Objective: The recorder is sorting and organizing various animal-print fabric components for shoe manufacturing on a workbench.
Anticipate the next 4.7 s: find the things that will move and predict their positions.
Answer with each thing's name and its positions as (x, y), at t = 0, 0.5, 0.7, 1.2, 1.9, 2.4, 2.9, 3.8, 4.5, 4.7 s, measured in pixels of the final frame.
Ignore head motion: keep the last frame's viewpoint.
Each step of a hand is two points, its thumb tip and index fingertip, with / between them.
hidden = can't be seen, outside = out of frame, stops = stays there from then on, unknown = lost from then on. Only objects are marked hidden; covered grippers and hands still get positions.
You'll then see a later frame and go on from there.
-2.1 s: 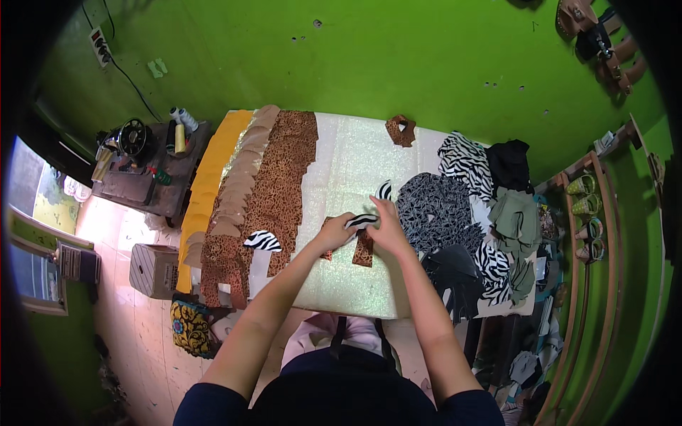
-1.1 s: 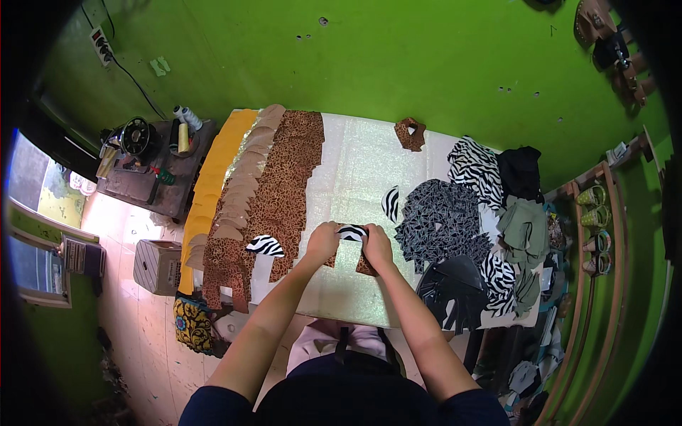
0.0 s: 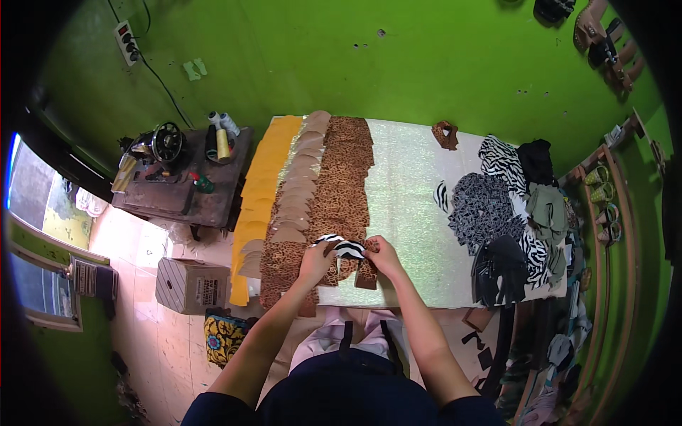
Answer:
zebra-print curved fabric piece: (350, 249) (324, 254) (327, 253) (318, 253) (325, 253) stops
leopard-print U-shaped fabric piece: (363, 268) (339, 276) (335, 277) (347, 284) hidden hidden hidden hidden (341, 276) (341, 276)
leopard-print U-shaped fabric piece: (444, 134) (444, 134) (444, 134) (444, 134) (444, 134) (437, 151) (441, 166) (435, 196) (409, 252) (410, 251)
leopard-print U-shaped piece with black backing: hidden hidden hidden hidden hidden (429, 146) (422, 168) (416, 205) stops
left hand: (337, 252)/(329, 245) (316, 262)/(308, 257) (323, 262)/(323, 245) (355, 256)/(354, 246) (423, 160)/(420, 156) (428, 154)/(427, 138) (422, 183)/(417, 168) (408, 200)/(405, 196) (393, 247)/(388, 245) (393, 249)/(390, 245)
right hand: (363, 253)/(369, 241) (343, 258)/(351, 245) (337, 262)/(342, 246) (358, 255)/(357, 243) (450, 146)/(457, 146) (438, 160)/(435, 158) (452, 163)/(452, 162) (453, 187)/(453, 184) (429, 255)/(426, 245) (429, 257)/(423, 247)

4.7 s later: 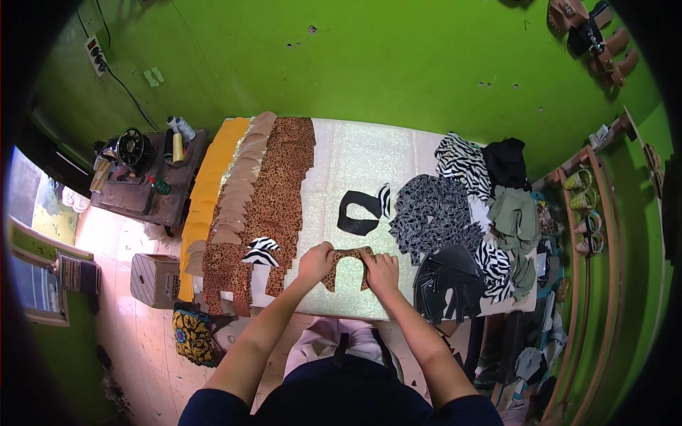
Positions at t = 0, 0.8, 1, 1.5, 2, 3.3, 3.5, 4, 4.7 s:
zebra-print curved fabric piece: (385, 199) (381, 194) (381, 196) (356, 220) (351, 254) (336, 261) (298, 266) (264, 263) (264, 262)
leopard-print U-shaped fabric piece: (348, 257) (356, 261) (356, 261) (356, 261) (356, 261) (345, 278) (310, 282) (275, 286) (276, 289)
left hand: (333, 254)/(330, 249) (361, 228)/(361, 213) (357, 228)/(356, 214) (347, 229)/(345, 227) (340, 260)/(333, 260) (322, 266)/(320, 261) (285, 270)/(280, 264) (256, 268)/(252, 261) (279, 279)/(277, 268)
right hand: (371, 264)/(365, 253) (381, 207)/(390, 202) (386, 204)/(391, 203) (366, 224)/(366, 227) (362, 257)/(371, 259) (348, 265)/(354, 253) (312, 271)/(319, 254) (284, 272)/(289, 257) (284, 282)/(288, 272)

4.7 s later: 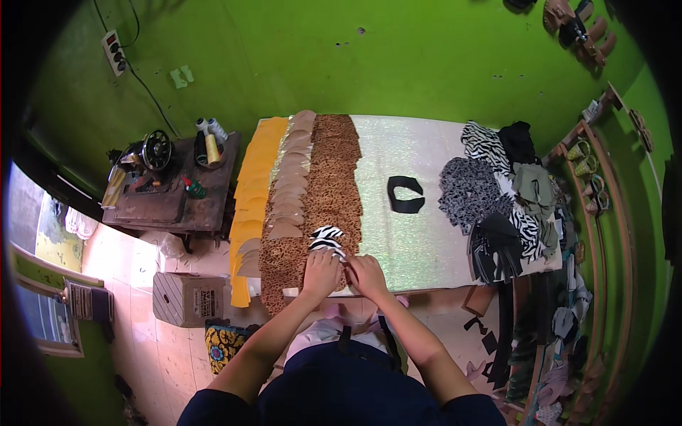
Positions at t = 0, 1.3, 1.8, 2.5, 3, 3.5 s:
leopard-print U-shaped piece with black backing: (406, 193) (392, 193) (409, 227) stops
zebra-print curved fabric piece: hidden hidden hidden hidden (518, 214) (522, 200)
left hand: (341, 267)/(336, 257) (378, 211)/(380, 199) (398, 224)/(396, 221) (498, 221)/(498, 217) (509, 217)/(513, 205) (503, 204)/(499, 200)
right hand: (348, 268)/(349, 259) (385, 214)/(386, 214) (422, 218)/(421, 221) (506, 216)/(506, 215) (509, 216)/(509, 215) (511, 205)/(509, 198)

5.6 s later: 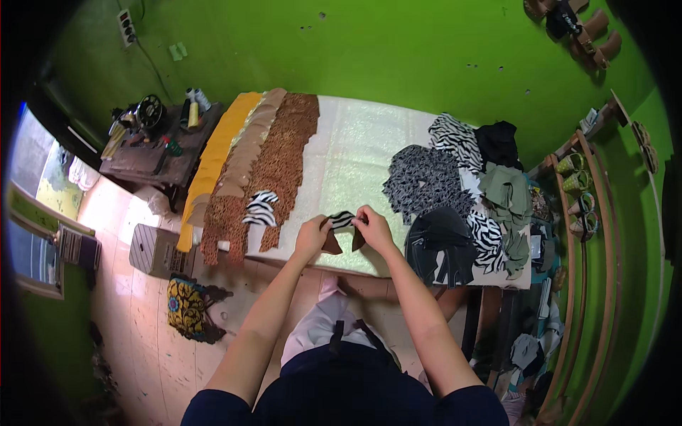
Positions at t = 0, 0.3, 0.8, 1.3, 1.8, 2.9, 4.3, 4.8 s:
leopard-print U-shaped piece with black backing: (347, 233) (308, 242) (264, 245) (268, 244) (268, 244) hidden hidden hidden
zebra-print curved fabric piece: (341, 219) (296, 224) (252, 225) stops
stack of large gray-black patterned pieces: (422, 180) (422, 180) (422, 180) (422, 180) (422, 180) (421, 183) (394, 159) (397, 159)
gray-black patterned U-shaped piece: hidden hidden hidden hidden hidden hidden (389, 137) (353, 190)
left hand: (331, 224)/(327, 221) (284, 229)/(277, 225) (245, 233)/(242, 218) (264, 249)/(263, 231) (338, 228)/(341, 211) (406, 183)/(398, 148) (384, 147)/(382, 122) (362, 190)/(356, 172)
right hand: (352, 222)/(358, 218) (313, 227)/(315, 216) (276, 232)/(275, 219) (267, 248)/(267, 230) (359, 216)/(361, 200) (416, 179)/(403, 149) (395, 145)/(394, 124) (366, 190)/(370, 174)

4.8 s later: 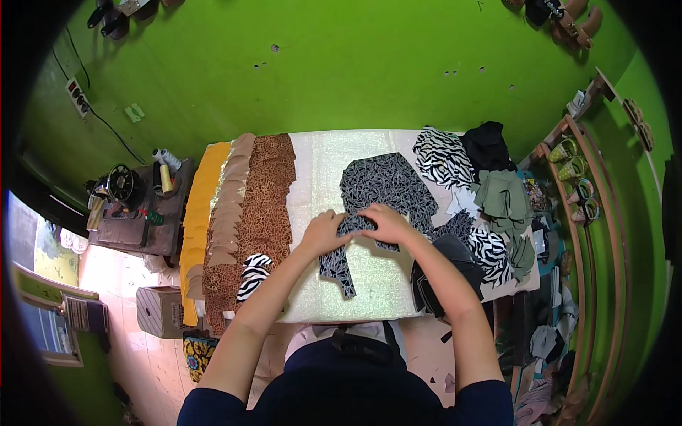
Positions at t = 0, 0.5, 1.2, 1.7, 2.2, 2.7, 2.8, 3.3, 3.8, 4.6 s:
gray-black patterned U-shaped piece: (344, 236) (348, 258) (343, 253) (343, 253) (343, 253) (343, 253) (343, 253) (343, 253) (343, 253) (341, 260)
stack of small gray-black patterned pieces: (456, 226) (456, 226) (436, 234) (446, 211) (408, 224) stops
small gray-black patterned curved piece: hidden hidden hidden hidden hidden (411, 217) (409, 217) (407, 203) (358, 232) (351, 247)
left hand: (354, 235)/(344, 215) (372, 254)/(368, 231) (441, 281)/(440, 248) (446, 281)/(440, 248) (406, 236)/(385, 211) (388, 238)/(393, 224) (386, 235)/(391, 224) (397, 242)/(399, 228) (341, 242)/(332, 231) (338, 260)/(331, 251)
right hand: (358, 235)/(359, 214) (379, 243)/(375, 235) (447, 239)/(434, 226) (436, 218)/(428, 194) (402, 216)/(404, 210) (407, 213)/(415, 203) (405, 218)/(412, 215) (420, 206)/(423, 203) (367, 239)/(371, 226) (366, 255)/(372, 241)

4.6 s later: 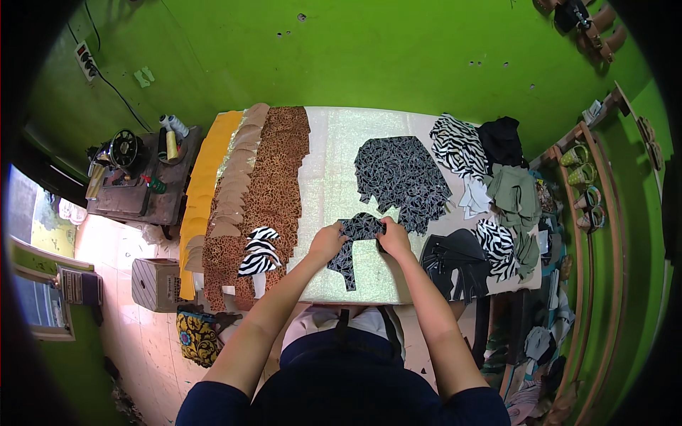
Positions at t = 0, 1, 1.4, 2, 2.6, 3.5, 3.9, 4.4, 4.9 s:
gray-black patterned U-shaped piece: (351, 237) (355, 239) (339, 216) (316, 130) (315, 115) stops
small gray-black patterned curved piece: (362, 225) (360, 229) (345, 202) (321, 120) (320, 109) stops
gray-black patterned U-shaped piece: hidden hidden hidden hidden hidden (378, 148) (349, 166) (329, 231) (329, 231)
left hand: (346, 238)/(340, 229) (342, 242)/(334, 236) (326, 225)/(314, 212) (304, 138)/(299, 133) (301, 127)/(300, 123) (368, 156)/(359, 142) (335, 160)/(329, 160) (320, 230)/(311, 223) (376, 232)/(373, 222)
right hand: (375, 235)/(383, 221) (378, 238)/(379, 227) (373, 213)/(375, 199) (351, 134)/(350, 127) (345, 125)/(344, 119) (396, 158)/(396, 138) (374, 168)/(374, 146) (349, 235)/(351, 219) (416, 224)/(421, 200)

